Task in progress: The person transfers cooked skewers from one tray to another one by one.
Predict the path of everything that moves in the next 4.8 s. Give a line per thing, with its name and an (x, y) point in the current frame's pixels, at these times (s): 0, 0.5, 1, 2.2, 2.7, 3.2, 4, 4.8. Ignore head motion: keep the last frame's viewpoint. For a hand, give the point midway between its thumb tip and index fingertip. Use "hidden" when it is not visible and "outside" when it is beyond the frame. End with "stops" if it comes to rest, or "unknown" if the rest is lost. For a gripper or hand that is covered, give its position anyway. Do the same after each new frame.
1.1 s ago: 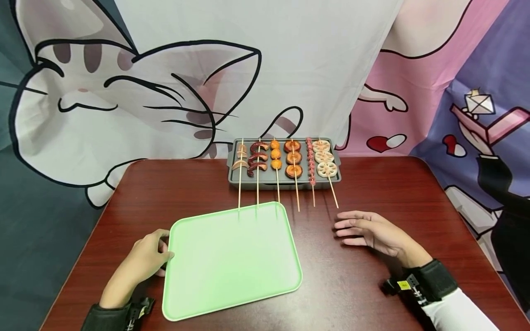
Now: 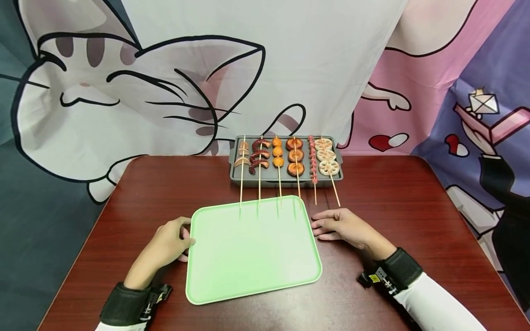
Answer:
light green plastic tray: (253, 248) (255, 248) (260, 247) (278, 241) (283, 240) (285, 236) stops
left hand: (188, 232) (191, 231) (196, 229) (215, 218) (221, 215) (224, 212) (222, 215) (224, 217)
right hand: (309, 221) (304, 225) (309, 226) (327, 227) (330, 226) (332, 222) stops

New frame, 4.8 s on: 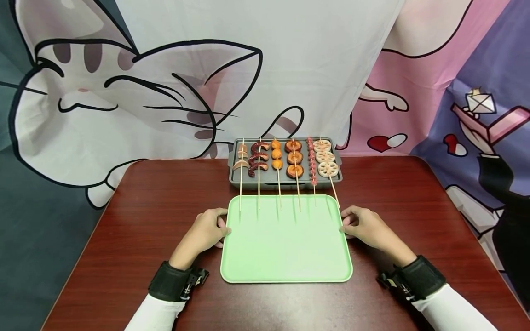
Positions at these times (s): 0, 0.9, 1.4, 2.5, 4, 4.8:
lotus root slice skewer: (328, 168) (328, 168) (328, 167) (330, 169) (340, 210) (338, 228)
right hand: (333, 224) (330, 204) (326, 198) (328, 202) (335, 253) (337, 272)

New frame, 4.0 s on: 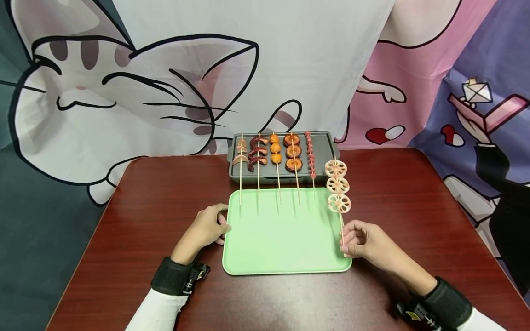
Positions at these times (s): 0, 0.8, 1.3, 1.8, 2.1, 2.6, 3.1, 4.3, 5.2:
lotus root slice skewer: (339, 202) (337, 220) (336, 230) stops
right hand: (335, 245) (336, 263) (338, 274) (338, 275) (337, 273) (340, 273) (338, 245) (316, 189) (306, 186)

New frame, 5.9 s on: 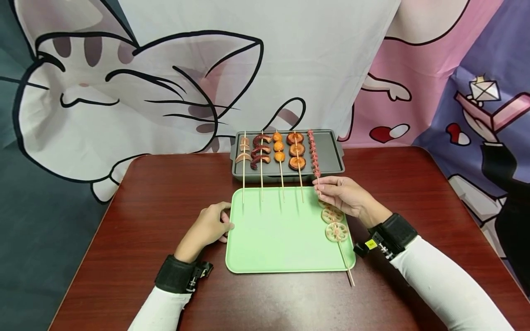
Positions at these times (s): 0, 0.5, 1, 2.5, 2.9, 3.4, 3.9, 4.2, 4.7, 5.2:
small red sausage skewer: (316, 164) (317, 165) (320, 171) (326, 197) (329, 207) (325, 226) (324, 234) stops
right hand: (310, 184) (311, 190) (316, 200) (322, 236) (325, 247) (324, 263) (323, 270) stops

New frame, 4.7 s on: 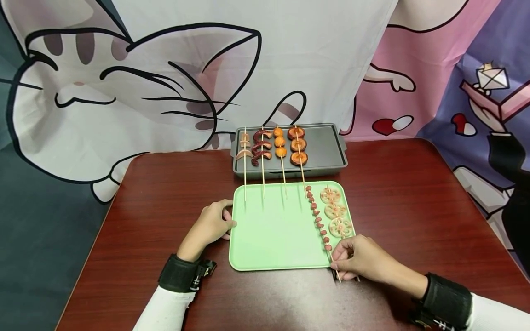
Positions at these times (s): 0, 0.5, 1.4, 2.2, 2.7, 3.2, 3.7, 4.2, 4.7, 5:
right hand: (325, 266) (325, 266) (326, 265) (323, 219) (306, 189) (300, 184) (297, 183) (295, 184) (296, 186) (298, 189)

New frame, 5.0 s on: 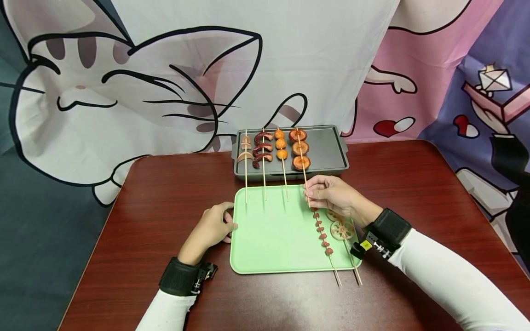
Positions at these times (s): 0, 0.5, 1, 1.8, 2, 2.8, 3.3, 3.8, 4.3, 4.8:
brown mushroom skewer: (301, 163) (304, 172) (307, 183) (310, 207) (310, 214) (310, 229) stops
right hand: (299, 191) (303, 205) (306, 221) (309, 248) (310, 256) (312, 268) (308, 268) stops

